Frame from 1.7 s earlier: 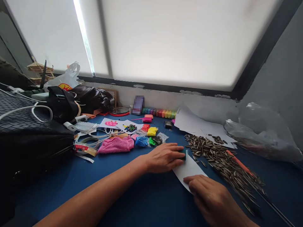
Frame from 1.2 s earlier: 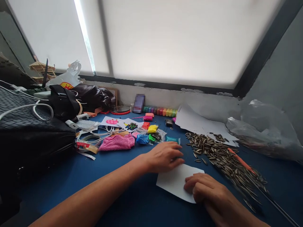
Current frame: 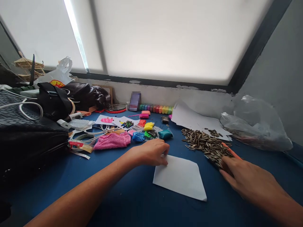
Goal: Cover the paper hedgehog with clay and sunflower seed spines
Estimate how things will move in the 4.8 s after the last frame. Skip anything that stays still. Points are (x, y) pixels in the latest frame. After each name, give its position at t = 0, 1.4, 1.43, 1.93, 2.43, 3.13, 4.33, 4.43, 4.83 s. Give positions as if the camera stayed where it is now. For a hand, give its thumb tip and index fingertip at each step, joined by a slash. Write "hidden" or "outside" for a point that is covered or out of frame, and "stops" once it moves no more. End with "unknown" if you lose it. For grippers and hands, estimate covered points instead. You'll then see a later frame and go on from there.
small white paper sheet: (180, 177) (190, 178) (190, 178) (180, 175) (180, 173) (167, 174) stops
black pen: hidden (206, 178) (208, 177) (201, 176) (218, 177) (189, 154) (185, 160) stops
left hand: (166, 165)/(166, 158) (191, 189)/(192, 165) (191, 190)/(191, 165) (171, 174)/(171, 158) (164, 167)/(165, 157) (162, 165)/(162, 161) (161, 170)/(163, 162) stops
right hand: (221, 166)/(226, 173) (193, 166)/(197, 166) (193, 166)/(196, 166) (197, 170)/(191, 167) (196, 164)/(190, 161) (173, 156)/(176, 164) (170, 162)/(169, 171) stops

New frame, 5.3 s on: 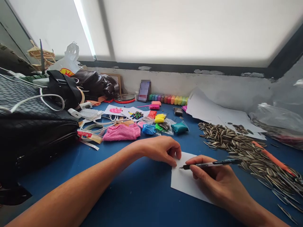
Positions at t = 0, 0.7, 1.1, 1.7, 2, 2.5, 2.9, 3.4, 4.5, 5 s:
black pen: (211, 165) (209, 164) (210, 166) (210, 166) (210, 166) (212, 166) (213, 165) (213, 166) (217, 170) (218, 170)
left hand: (176, 168)/(179, 161) (177, 168)/(178, 161) (176, 171)/(178, 161) (177, 172)/(179, 161) (177, 173)/(179, 161) (177, 172)/(179, 161) (177, 172)/(179, 161) (177, 172)/(179, 161) (177, 172)/(179, 161) (178, 177)/(179, 162)
right hand: (190, 165)/(186, 168) (188, 165)/(184, 168) (188, 167)/(183, 167) (189, 167)/(184, 168) (189, 166)/(185, 167) (190, 167)/(185, 168) (192, 167)/(189, 174) (192, 167)/(188, 170) (195, 169)/(191, 170) (196, 170)/(190, 171)

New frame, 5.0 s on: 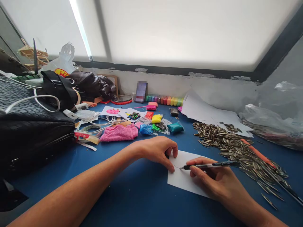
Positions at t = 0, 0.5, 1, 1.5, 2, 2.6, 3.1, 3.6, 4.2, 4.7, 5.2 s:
black pen: (210, 165) (212, 166) (212, 165) (213, 165) (213, 164) (214, 164) (215, 164) (214, 165) (213, 163) (213, 162) (216, 167)
left hand: (174, 174)/(175, 159) (175, 174)/(175, 159) (176, 174)/(175, 159) (175, 174)/(175, 159) (175, 173)/(175, 159) (174, 174)/(175, 159) (176, 171)/(178, 156) (178, 179)/(186, 161) stops
right hand: (190, 166)/(185, 167) (192, 165)/(187, 167) (192, 165)/(189, 170) (193, 165)/(189, 169) (194, 165)/(191, 173) (194, 165)/(189, 168) (194, 165)/(190, 169) (194, 166)/(190, 169) (194, 165)/(190, 168) (194, 162)/(192, 171) (194, 166)/(190, 166)

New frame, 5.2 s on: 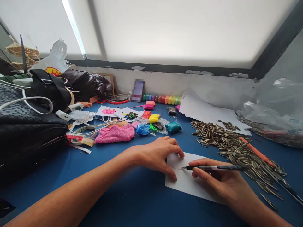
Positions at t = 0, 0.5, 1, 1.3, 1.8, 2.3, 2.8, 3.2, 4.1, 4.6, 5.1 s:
black pen: (215, 168) (214, 166) (214, 164) (215, 164) (217, 167) (216, 168) (217, 166) (217, 166) (220, 167) (225, 169) (231, 171)
right hand: (192, 167)/(188, 166) (193, 166)/(189, 166) (193, 165)/(189, 165) (194, 164)/(190, 163) (194, 167)/(190, 165) (194, 168)/(190, 166) (195, 167)/(190, 165) (194, 167)/(191, 166) (196, 166)/(193, 166) (198, 166)/(195, 167) (203, 165)/(205, 174)

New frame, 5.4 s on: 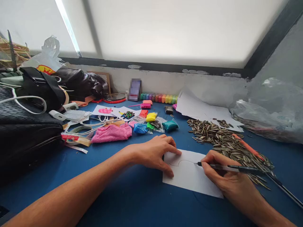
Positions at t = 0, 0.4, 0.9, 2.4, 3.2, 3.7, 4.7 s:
black pen: (228, 168) (235, 171) (238, 174) (245, 173) (202, 182) (202, 182) (207, 172)
left hand: (177, 179)/(182, 158) (175, 178)/(183, 158) (175, 178)/(182, 158) (175, 177)/(182, 157) (169, 178)/(180, 158) stops
right hand: (203, 161)/(208, 173) (208, 164)/(213, 175) (211, 171)/(217, 179) (210, 172)/(221, 181) (183, 173)/(174, 168) (182, 174)/(174, 169) (187, 168)/(181, 168)

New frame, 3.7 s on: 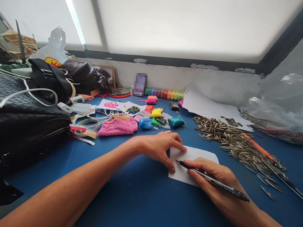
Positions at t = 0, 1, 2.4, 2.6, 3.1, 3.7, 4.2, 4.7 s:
black pen: (211, 180) (217, 170) (202, 154) (204, 154) (208, 156) (213, 154) (214, 159) (215, 155)
right hand: (190, 170)/(181, 165) (196, 165)/(189, 165) (186, 158)/(181, 159) (188, 159)/(183, 161) (193, 162)/(188, 166) (199, 161)/(200, 172) (196, 164)/(193, 169) (201, 163)/(199, 172)

